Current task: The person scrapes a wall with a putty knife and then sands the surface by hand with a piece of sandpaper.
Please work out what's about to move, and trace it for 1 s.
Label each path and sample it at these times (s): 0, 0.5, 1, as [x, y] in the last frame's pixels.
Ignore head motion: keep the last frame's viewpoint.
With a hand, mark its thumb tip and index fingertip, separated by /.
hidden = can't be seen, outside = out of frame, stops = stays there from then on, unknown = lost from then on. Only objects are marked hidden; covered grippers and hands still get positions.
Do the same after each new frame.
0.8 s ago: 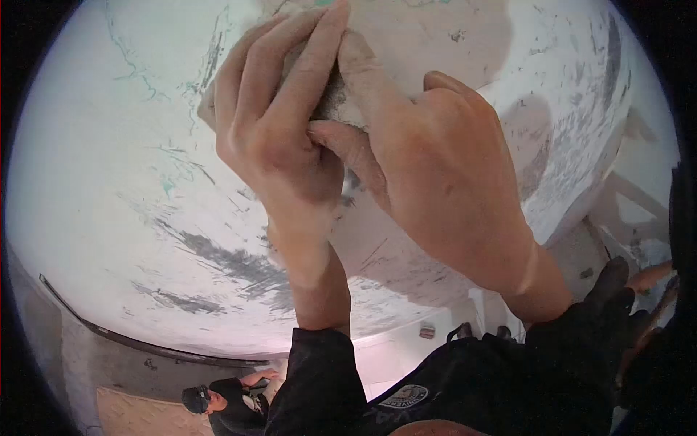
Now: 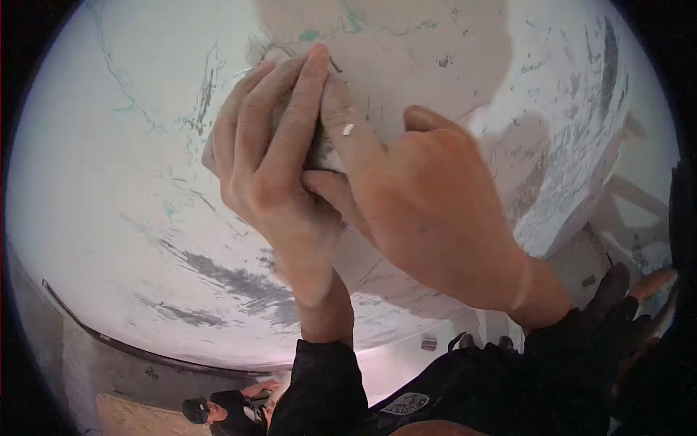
sanding block with sandpaper: [320, 140] [335, 142] [333, 129]
left hand: [348, 120]/[320, 55] [362, 128]/[343, 64] [383, 117]/[356, 53]
right hand: [319, 175]/[332, 95] [331, 187]/[350, 111] [336, 167]/[361, 93]

